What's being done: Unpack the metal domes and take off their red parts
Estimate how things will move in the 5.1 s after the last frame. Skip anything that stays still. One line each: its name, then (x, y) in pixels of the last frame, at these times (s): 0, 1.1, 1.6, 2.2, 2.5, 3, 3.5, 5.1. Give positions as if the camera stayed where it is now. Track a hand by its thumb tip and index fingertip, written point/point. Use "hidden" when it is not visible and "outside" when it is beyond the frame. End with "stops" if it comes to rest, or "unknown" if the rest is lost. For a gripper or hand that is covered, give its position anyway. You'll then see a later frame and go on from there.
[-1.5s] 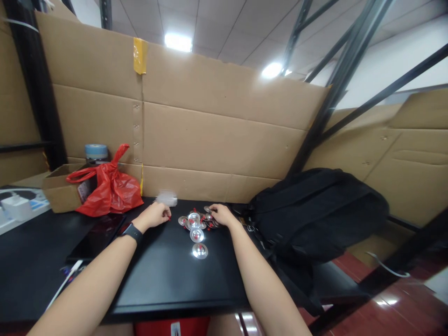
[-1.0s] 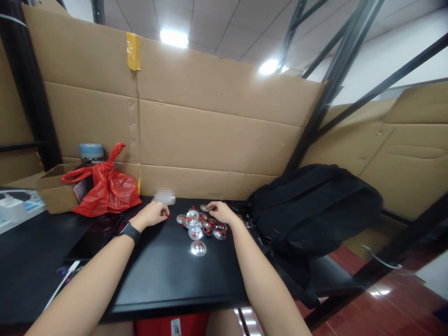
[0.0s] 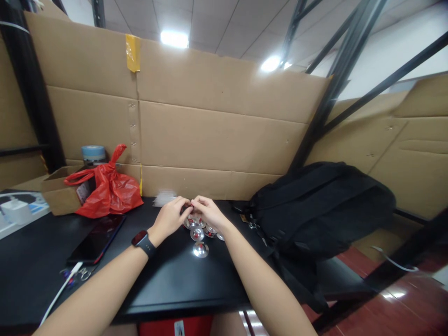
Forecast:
shiny metal dome: (193, 207) (208, 208) hidden hidden hidden hidden hidden hidden
shiny metal dome: hidden (195, 214) (195, 214) (187, 207) (205, 198) (209, 210) hidden hidden
shiny metal dome: hidden hidden hidden hidden (196, 212) (196, 212) (195, 211) (209, 211)
small red plastic part: hidden hidden hidden (184, 206) (174, 207) (171, 217) hidden hidden
left hand: (191, 208)/(192, 208) (166, 214)/(166, 215) (169, 212)/(174, 216) (188, 208)/(187, 211) (173, 206)/(171, 209) (165, 217)/(175, 213) (170, 216)/(174, 215) (172, 214)/(171, 218)
right hand: (192, 202)/(195, 208) (206, 209)/(205, 210) (198, 213)/(199, 216) (185, 208)/(189, 209) (197, 200)/(202, 200) (206, 207)/(208, 211) (195, 208)/(192, 214) (204, 221)/(199, 214)

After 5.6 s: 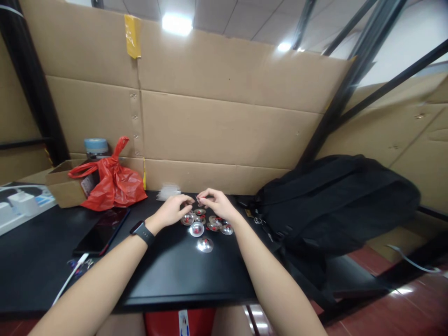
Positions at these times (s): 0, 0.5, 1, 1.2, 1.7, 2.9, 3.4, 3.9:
shiny metal dome: hidden hidden (188, 214) (188, 214) (188, 214) (188, 214) (188, 212) (188, 200)
shiny metal dome: (199, 201) (200, 199) (215, 205) hidden hidden hidden hidden hidden
small red plastic part: hidden (190, 202) (173, 208) hidden hidden hidden hidden hidden
left hand: (191, 207)/(195, 205) (186, 205)/(184, 207) (170, 207)/(171, 208) (172, 205)/(174, 206) (191, 209)/(194, 209) (178, 204)/(180, 207) (176, 204)/(180, 207) (185, 201)/(185, 202)
right hand: (200, 201)/(200, 201) (200, 202)/(202, 196) (212, 204)/(212, 204) (211, 209)/(206, 206) (195, 209)/(193, 206) (193, 209)/(190, 213) (188, 211)/(184, 213) (188, 206)/(184, 197)

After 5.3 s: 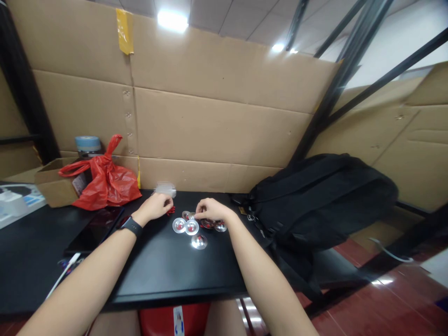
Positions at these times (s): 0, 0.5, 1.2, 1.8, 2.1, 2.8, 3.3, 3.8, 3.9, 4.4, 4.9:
shiny metal dome: (192, 227) (192, 227) (192, 227) (192, 227) (192, 227) (192, 227) (191, 223) (188, 208) (190, 205) (208, 203) hidden
shiny metal dome: (188, 216) (188, 216) (188, 216) (185, 212) (187, 202) (209, 202) hidden hidden hidden hidden hidden
shiny metal dome: (199, 215) (186, 203) (208, 201) hidden hidden hidden hidden hidden hidden hidden hidden
small red plastic part: hidden hidden hidden hidden hidden (191, 227) (191, 222) (184, 201) (185, 201) hidden hidden
left hand: (171, 205)/(170, 209) (185, 206)/(185, 209) (178, 208)/(184, 207) (185, 211)/(185, 213) (184, 202)/(183, 203) (177, 208)/(180, 210) (182, 205)/(182, 208) (187, 203)/(185, 206) (183, 201)/(183, 204) (176, 220)/(178, 219) (181, 224)/(181, 229)
right hand: (195, 216)/(198, 215) (184, 207)/(188, 205) (208, 204)/(208, 200) (193, 208)/(191, 199) (181, 210)/(182, 198) (205, 206)/(204, 202) (191, 220)/(195, 221) (185, 199)/(189, 204) (188, 198)/(194, 201) (205, 203)/(208, 203) (197, 202)/(195, 202)

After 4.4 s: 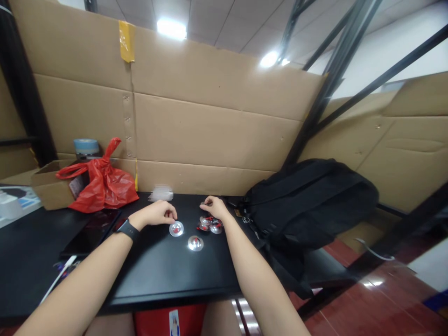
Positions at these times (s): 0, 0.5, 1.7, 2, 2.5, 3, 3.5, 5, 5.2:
shiny metal dome: (176, 229) (180, 227) (206, 203) hidden hidden hidden hidden hidden hidden
shiny metal dome: (205, 221) (205, 221) (205, 221) (204, 220) (188, 206) (200, 201) (185, 204) (206, 206) hidden
small red plastic part: hidden hidden (196, 242) (196, 242) (196, 242) (196, 242) (196, 242) (196, 238) (194, 232)
left hand: (173, 223)/(175, 221) (178, 227)/(178, 232) (169, 207)/(169, 209) (169, 207)/(170, 210) (185, 209)/(186, 210) (174, 203)/(174, 206) (178, 202)/(177, 206) (195, 243)/(197, 239) (195, 232)/(197, 237)
right hand: (202, 206)/(205, 206) (194, 205)/(192, 204) (202, 209)/(204, 206) (204, 221)/(205, 219) (185, 204)/(188, 208) (193, 201)/(196, 196) (185, 207)/(187, 205) (205, 205)/(206, 203) (200, 205)/(199, 203)

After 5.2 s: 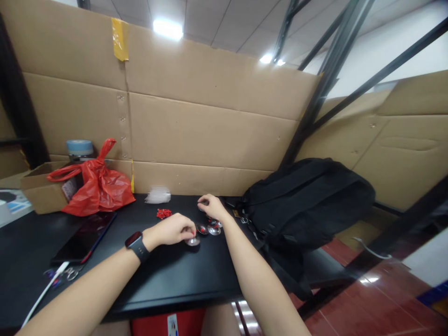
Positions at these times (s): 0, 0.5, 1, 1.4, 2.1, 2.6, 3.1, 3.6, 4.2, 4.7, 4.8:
shiny metal dome: (193, 241) (180, 211) (179, 204) (177, 203) (206, 201) (204, 205) hidden hidden hidden hidden hidden
shiny metal dome: (202, 229) (202, 229) (202, 229) (202, 229) (202, 229) (202, 229) (198, 226) (183, 206) (204, 205) hidden hidden
small red plastic part: (193, 234) (179, 209) (182, 202) (177, 202) hidden hidden hidden hidden hidden hidden hidden
small red plastic part: hidden hidden hidden hidden hidden (201, 228) (198, 225) (181, 204) (163, 212) hidden hidden
left hand: (193, 234)/(195, 239) (178, 208)/(180, 209) (177, 203)/(178, 194) (177, 206)/(179, 195) (163, 209)/(169, 209) (159, 218)/(172, 214) (164, 218)/(169, 213) (183, 209)/(183, 208) (159, 213)/(162, 214) (167, 210)/(161, 215) (168, 210)/(162, 215)
right hand: (199, 206)/(198, 204) (175, 219)/(175, 210) (176, 210)/(174, 207) (175, 210)/(174, 203) (203, 206)/(205, 197) (203, 212)/(202, 205) (198, 229)/(199, 224) (183, 203)/(185, 208) (203, 204)/(207, 200) (208, 220)/(208, 211) (208, 222)/(207, 213)

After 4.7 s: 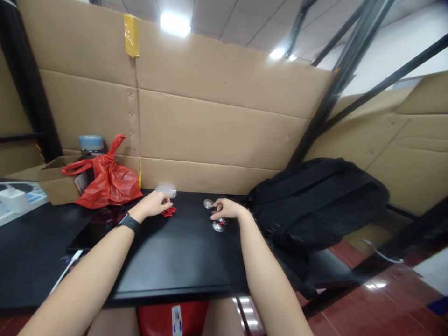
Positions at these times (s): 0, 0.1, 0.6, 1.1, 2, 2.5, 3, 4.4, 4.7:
shiny metal dome: (216, 214) (214, 210) (195, 206) (190, 205) (209, 204) hidden hidden hidden hidden
shiny metal dome: (222, 220) (222, 220) (222, 220) (222, 220) (222, 220) (212, 205) (189, 200) (210, 203) (209, 203)
small red plastic part: hidden hidden (197, 212) (185, 207) hidden hidden hidden hidden hidden
left hand: (173, 205)/(167, 210) (174, 206)/(168, 210) (183, 206)/(183, 207) (184, 210)/(184, 211) (169, 206)/(163, 210) (177, 204)/(173, 207) (188, 202)/(189, 204) (165, 206)/(162, 208) (161, 205)/(163, 206)
right hand: (212, 217)/(213, 207) (213, 219)/(211, 209) (199, 206)/(197, 200) (192, 207)/(193, 200) (219, 211)/(218, 210) (209, 209)/(208, 207) (188, 204)/(187, 196) (209, 210)/(208, 203) (208, 205)/(206, 202)

